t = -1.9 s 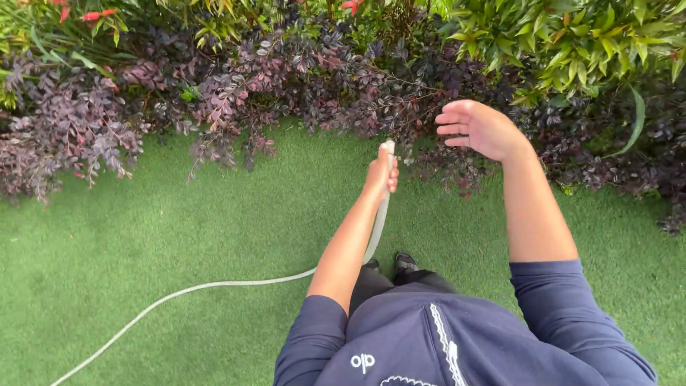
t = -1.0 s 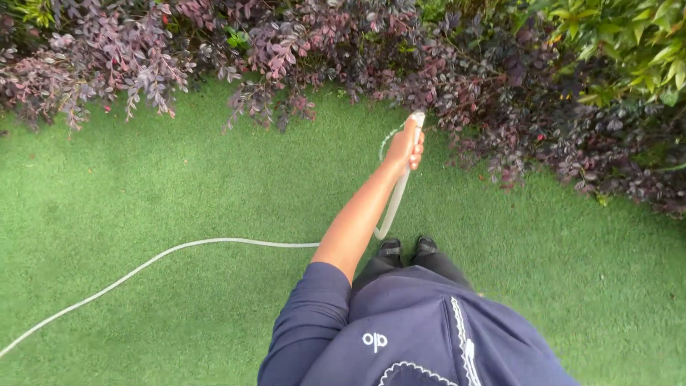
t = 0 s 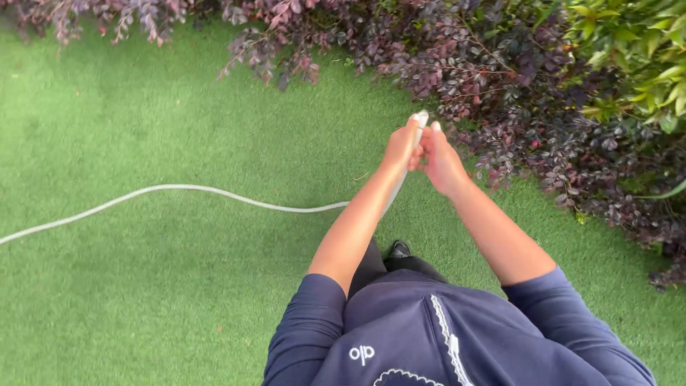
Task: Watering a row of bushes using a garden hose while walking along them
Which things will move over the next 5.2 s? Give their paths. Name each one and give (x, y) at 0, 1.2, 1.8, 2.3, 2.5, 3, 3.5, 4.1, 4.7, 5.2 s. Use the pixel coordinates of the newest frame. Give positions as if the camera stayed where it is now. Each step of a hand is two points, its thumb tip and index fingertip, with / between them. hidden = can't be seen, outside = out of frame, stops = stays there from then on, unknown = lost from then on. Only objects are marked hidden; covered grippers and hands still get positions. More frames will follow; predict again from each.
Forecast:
white garden hose: (399, 184) (180, 175) (124, 81) (78, 63) (18, 49) outside outside outside outside outside
left hand: (416, 118)/(420, 138) (156, 128)/(186, 142) (97, 32)/(125, 49) (54, 13)/(79, 31) outside/(19, 17) outside outside outside outside outside
right hand: (435, 147)/(424, 150) (107, 65)/(114, 85) outside/(70, 9) outside outside outside outside outside outside outside

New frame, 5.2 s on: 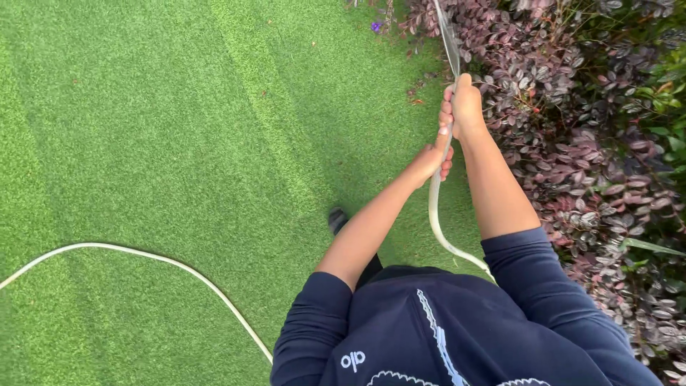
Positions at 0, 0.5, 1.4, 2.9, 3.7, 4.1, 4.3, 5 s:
white garden hose: (433, 202) (390, 123) outside outside outside outside outside outside
left hand: (445, 129)/(451, 157) (393, 55)/(402, 85) outside outside outside outside outside outside
right hand: (460, 79)/(448, 96) (399, 6)/(389, 25) outside outside outside outside outside outside

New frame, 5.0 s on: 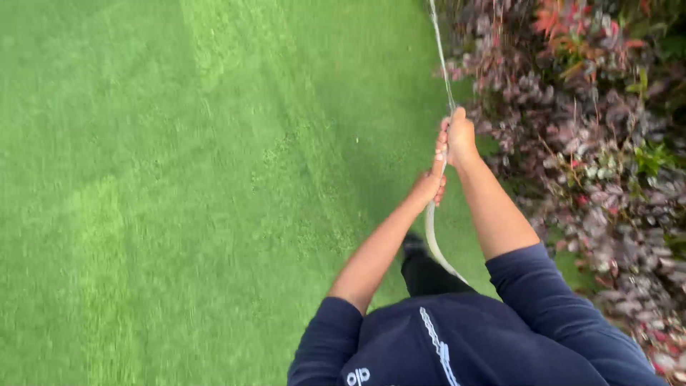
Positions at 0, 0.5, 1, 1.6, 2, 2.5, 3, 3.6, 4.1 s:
white garden hose: (430, 222) (360, 109) (302, 51) outside outside outside outside outside outside
left hand: (441, 152)/(441, 178) (380, 46)/(380, 74) outside/(312, 18) outside outside outside outside outside outside
right hand: (455, 107)/(442, 122) (401, 8)/(386, 21) outside outside outside outside outside outside outside

